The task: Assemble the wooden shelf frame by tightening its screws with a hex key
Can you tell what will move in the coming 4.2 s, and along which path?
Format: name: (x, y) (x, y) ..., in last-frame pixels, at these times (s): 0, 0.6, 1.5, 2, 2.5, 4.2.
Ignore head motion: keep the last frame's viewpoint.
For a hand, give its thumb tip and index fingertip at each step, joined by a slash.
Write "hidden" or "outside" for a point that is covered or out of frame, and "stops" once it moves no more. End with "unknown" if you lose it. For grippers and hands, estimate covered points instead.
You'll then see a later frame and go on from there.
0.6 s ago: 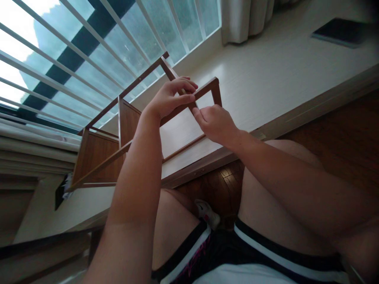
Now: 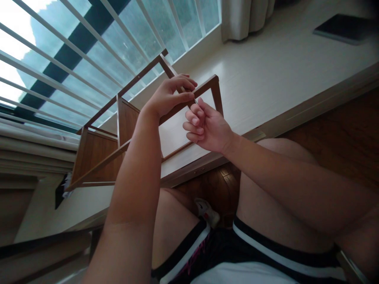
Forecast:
right hand: (202, 92)/(203, 116) (202, 92)/(201, 118) (196, 95)/(202, 115) (194, 97)/(199, 114) (191, 105)/(197, 120) (191, 101)/(198, 117)

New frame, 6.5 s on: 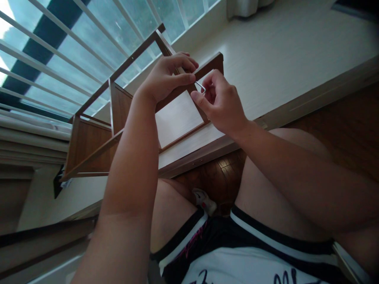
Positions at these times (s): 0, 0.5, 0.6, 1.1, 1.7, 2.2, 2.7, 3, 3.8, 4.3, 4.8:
small silver hex key: (201, 88) (201, 94) (200, 94) (198, 77) (198, 79) (197, 85) (197, 85) (197, 86) (196, 84) (198, 83) (195, 90)
right hand: (192, 94)/(201, 91) (191, 97)/(195, 94) (192, 98)/(195, 94) (194, 100)/(198, 98) (195, 96)/(198, 96) (195, 92)/(195, 97) (192, 93)/(196, 98) (192, 94)/(195, 100) (195, 86)/(200, 95) (205, 77)/(202, 98) (196, 89)/(195, 105)

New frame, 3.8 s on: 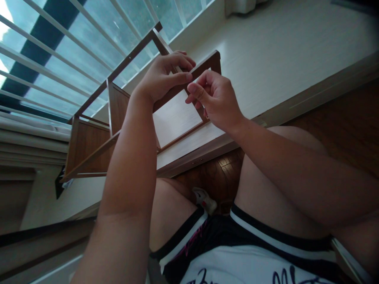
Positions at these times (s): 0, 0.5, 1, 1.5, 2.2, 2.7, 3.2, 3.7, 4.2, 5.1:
right hand: (191, 85)/(197, 94) (201, 75)/(199, 96) (193, 88)/(192, 104) (190, 95)/(197, 106) (196, 84)/(200, 100) (196, 79)/(197, 102) (192, 89)/(202, 103) (188, 93)/(199, 106) (192, 87)/(201, 103) (196, 80)/(204, 100)

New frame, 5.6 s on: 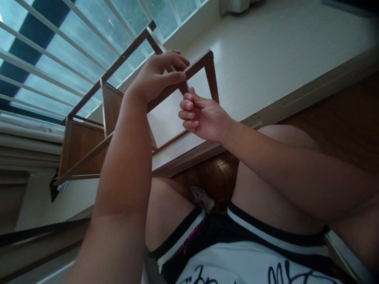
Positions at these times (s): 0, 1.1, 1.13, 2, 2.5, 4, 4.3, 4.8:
small silver hex key: (189, 88) (185, 87) (186, 87) (188, 84) (188, 83) (186, 82) (179, 83) (180, 83)
right hand: (188, 81)/(193, 101) (184, 90)/(197, 102) (184, 90)/(197, 102) (188, 85)/(197, 97) (187, 83)/(197, 99) (189, 77)/(195, 96) (184, 79)/(190, 94) (180, 86)/(185, 101)

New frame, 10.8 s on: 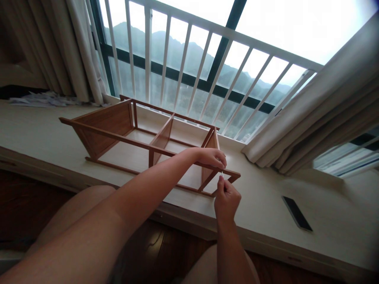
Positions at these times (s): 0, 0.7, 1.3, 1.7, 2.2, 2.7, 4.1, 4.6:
right hand: (221, 180)/(222, 194) (220, 179)/(214, 190) (223, 177)/(217, 179) (224, 178)/(211, 186) (222, 177)/(212, 194) (221, 177)/(211, 193) (223, 175)/(216, 191) (225, 178)/(224, 193)

